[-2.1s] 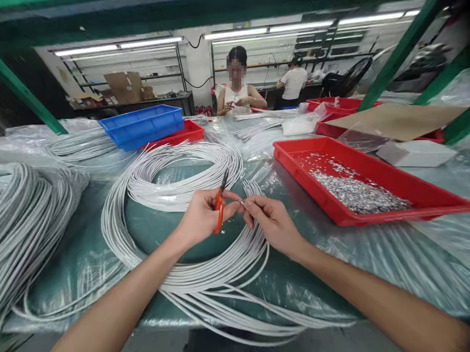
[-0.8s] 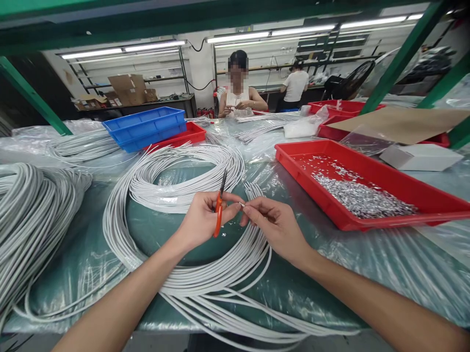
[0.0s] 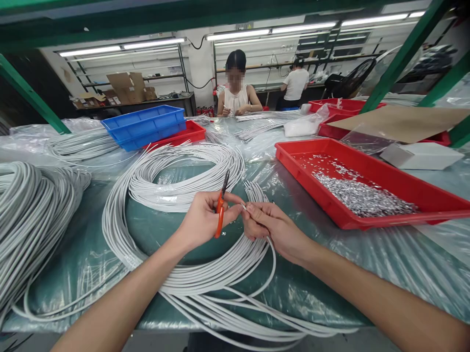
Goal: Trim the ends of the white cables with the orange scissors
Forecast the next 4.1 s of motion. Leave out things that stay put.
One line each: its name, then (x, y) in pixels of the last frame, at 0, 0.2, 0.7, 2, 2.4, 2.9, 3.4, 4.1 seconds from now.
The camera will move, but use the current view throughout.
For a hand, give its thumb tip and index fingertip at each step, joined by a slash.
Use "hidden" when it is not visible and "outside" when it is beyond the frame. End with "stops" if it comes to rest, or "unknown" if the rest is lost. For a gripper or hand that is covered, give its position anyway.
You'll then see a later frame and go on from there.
orange-handled scissors: (221, 204) (221, 204) (222, 206) (231, 216) stops
white cable: (274, 254) (274, 255) (274, 255) (270, 246) stops
left hand: (250, 211)/(244, 207) (245, 207)/(243, 208) (245, 209)/(243, 210) (243, 223)/(219, 226) (242, 222)/(219, 225) (244, 223)/(219, 227) (250, 222)/(237, 237) (249, 218)/(236, 237)
right hand: (244, 202)/(247, 221) (245, 202)/(245, 221) (244, 204)/(242, 221) (249, 198)/(248, 211) (249, 199)/(246, 211) (249, 198)/(245, 212) (248, 201)/(251, 207) (250, 195)/(247, 206)

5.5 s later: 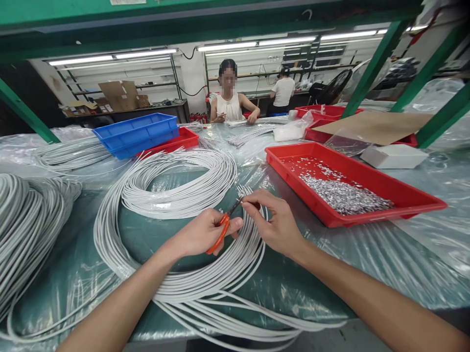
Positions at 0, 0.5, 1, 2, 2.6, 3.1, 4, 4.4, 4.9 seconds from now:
orange-handled scissors: (225, 222) (227, 224) (223, 218) (211, 204) (210, 207) (212, 209) (209, 206) (210, 205) (215, 209)
white cable: (264, 249) (265, 250) (264, 249) (262, 257) (264, 261) stops
left hand: (243, 222)/(236, 242) (242, 231)/(219, 238) (238, 224)/(215, 230) (235, 209)/(231, 211) (236, 213)/(234, 211) (237, 215)/(231, 212) (234, 214)/(230, 214) (235, 210)/(230, 215) (227, 219)/(225, 221)
right hand: (245, 203)/(243, 209) (244, 208)/(253, 218) (245, 205)/(260, 216) (236, 209)/(234, 221) (235, 208)/(240, 222) (235, 207)/(236, 224) (233, 213)/(233, 229) (235, 213)/(235, 227) (233, 219)/(233, 229)

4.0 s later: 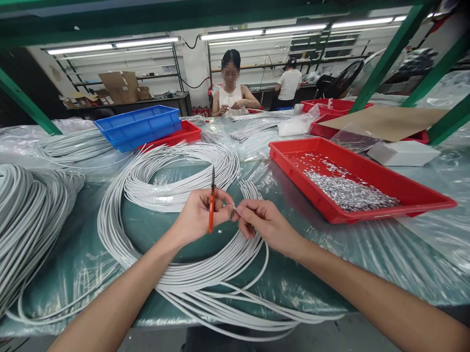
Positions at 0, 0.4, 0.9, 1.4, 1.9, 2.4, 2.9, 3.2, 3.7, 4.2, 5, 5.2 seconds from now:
orange-handled scissors: (211, 199) (212, 199) (217, 203) (215, 198) (217, 200) (217, 200) (216, 198) (212, 193) (217, 197) (217, 202) (224, 204) (216, 195)
white cable: (267, 252) (267, 255) (267, 256) (266, 255) (263, 249) (264, 250) (265, 252) (261, 248) (262, 243) (261, 241) (265, 223) (262, 217)
left hand: (237, 208)/(233, 208) (237, 204)/(232, 209) (229, 213)/(227, 215) (231, 203)/(225, 217) (239, 206)/(236, 203) (239, 205)/(232, 208) (240, 207)/(233, 209) (235, 200)/(228, 201) (222, 203)/(219, 211) (222, 205)/(221, 209) (226, 211)/(224, 216) (223, 203)/(213, 212)
right hand: (235, 207)/(236, 223) (238, 207)/(237, 221) (235, 213)/(235, 223) (236, 212)/(234, 220) (235, 202)/(240, 217) (238, 203)/(239, 213) (240, 205)/(241, 214) (240, 197)/(237, 208) (245, 192)/(238, 186) (244, 191)/(240, 188) (250, 184)/(252, 185) (244, 188)/(250, 189)

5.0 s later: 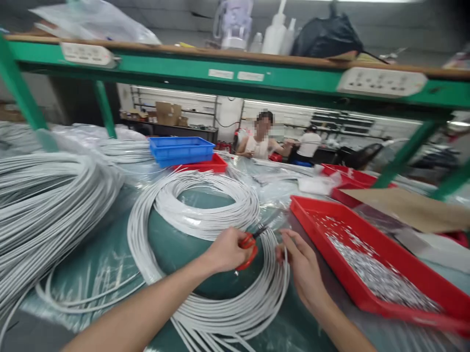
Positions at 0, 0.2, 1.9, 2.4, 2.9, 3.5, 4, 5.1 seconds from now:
orange-handled scissors: (250, 242) (249, 232) (244, 227) (242, 233) (235, 226) (239, 230) (244, 241) (245, 228)
white cable: (288, 277) (285, 270) (292, 283) (292, 283) (289, 281) (288, 287) (294, 298) (296, 296)
left hand: (251, 250)/(248, 255) (254, 241)/(243, 247) (253, 234)/(249, 240) (250, 233)/(238, 240) (240, 226)/(227, 231) (240, 230)/(231, 238) (246, 239)/(237, 247) (247, 233)/(252, 223)

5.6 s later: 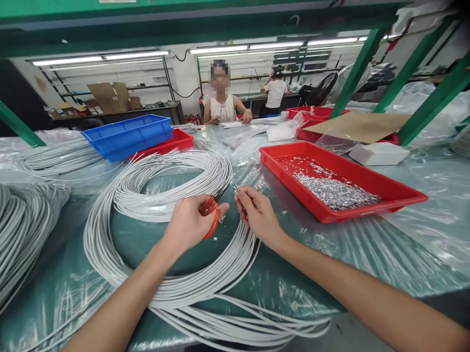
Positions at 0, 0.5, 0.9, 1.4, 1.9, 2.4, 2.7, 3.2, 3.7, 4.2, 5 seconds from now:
orange-handled scissors: (213, 209) (213, 211) (214, 212) (214, 216) (215, 216) (214, 217) (214, 218) (217, 216) (216, 217) (217, 218) (210, 209)
left hand: (221, 209)/(212, 217) (223, 212)/(204, 221) (228, 214)/(215, 226) (229, 218)/(218, 228) (233, 218)/(221, 232) (231, 218)/(218, 232) (233, 218)/(220, 236) (233, 218)/(223, 229) (233, 218)/(220, 231) (236, 216)/(222, 238) (234, 208)/(229, 210)
right hand: (237, 190)/(236, 202) (234, 193)/(235, 206) (233, 194)/(235, 207) (231, 196)/(230, 207) (232, 198)/(233, 204) (232, 199)/(232, 208) (234, 198)/(231, 203) (230, 203)/(229, 212) (229, 200)/(232, 211) (233, 201)/(236, 206) (232, 205)/(233, 213)

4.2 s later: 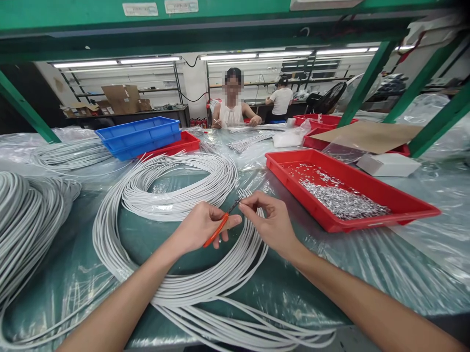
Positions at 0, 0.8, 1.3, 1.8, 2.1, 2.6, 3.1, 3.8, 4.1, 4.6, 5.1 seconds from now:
orange-handled scissors: (224, 220) (218, 211) stops
white cable: (267, 250) (265, 258) (260, 264) (261, 264) (260, 264) (258, 265) stops
left hand: (243, 219)/(228, 240) (242, 211)/(236, 213) (241, 213)/(235, 219) (239, 213)/(235, 217) (238, 214)/(235, 217) (237, 211)/(234, 217) (238, 216)/(233, 218) (239, 215)/(235, 218) (239, 213)/(234, 221) (238, 216)/(233, 221) (237, 216)/(230, 222)
right hand: (241, 205)/(243, 210) (240, 209)/(241, 216) (242, 212)/(238, 221) (242, 211)/(239, 220) (243, 213)/(240, 221) (243, 211)/(241, 220) stops

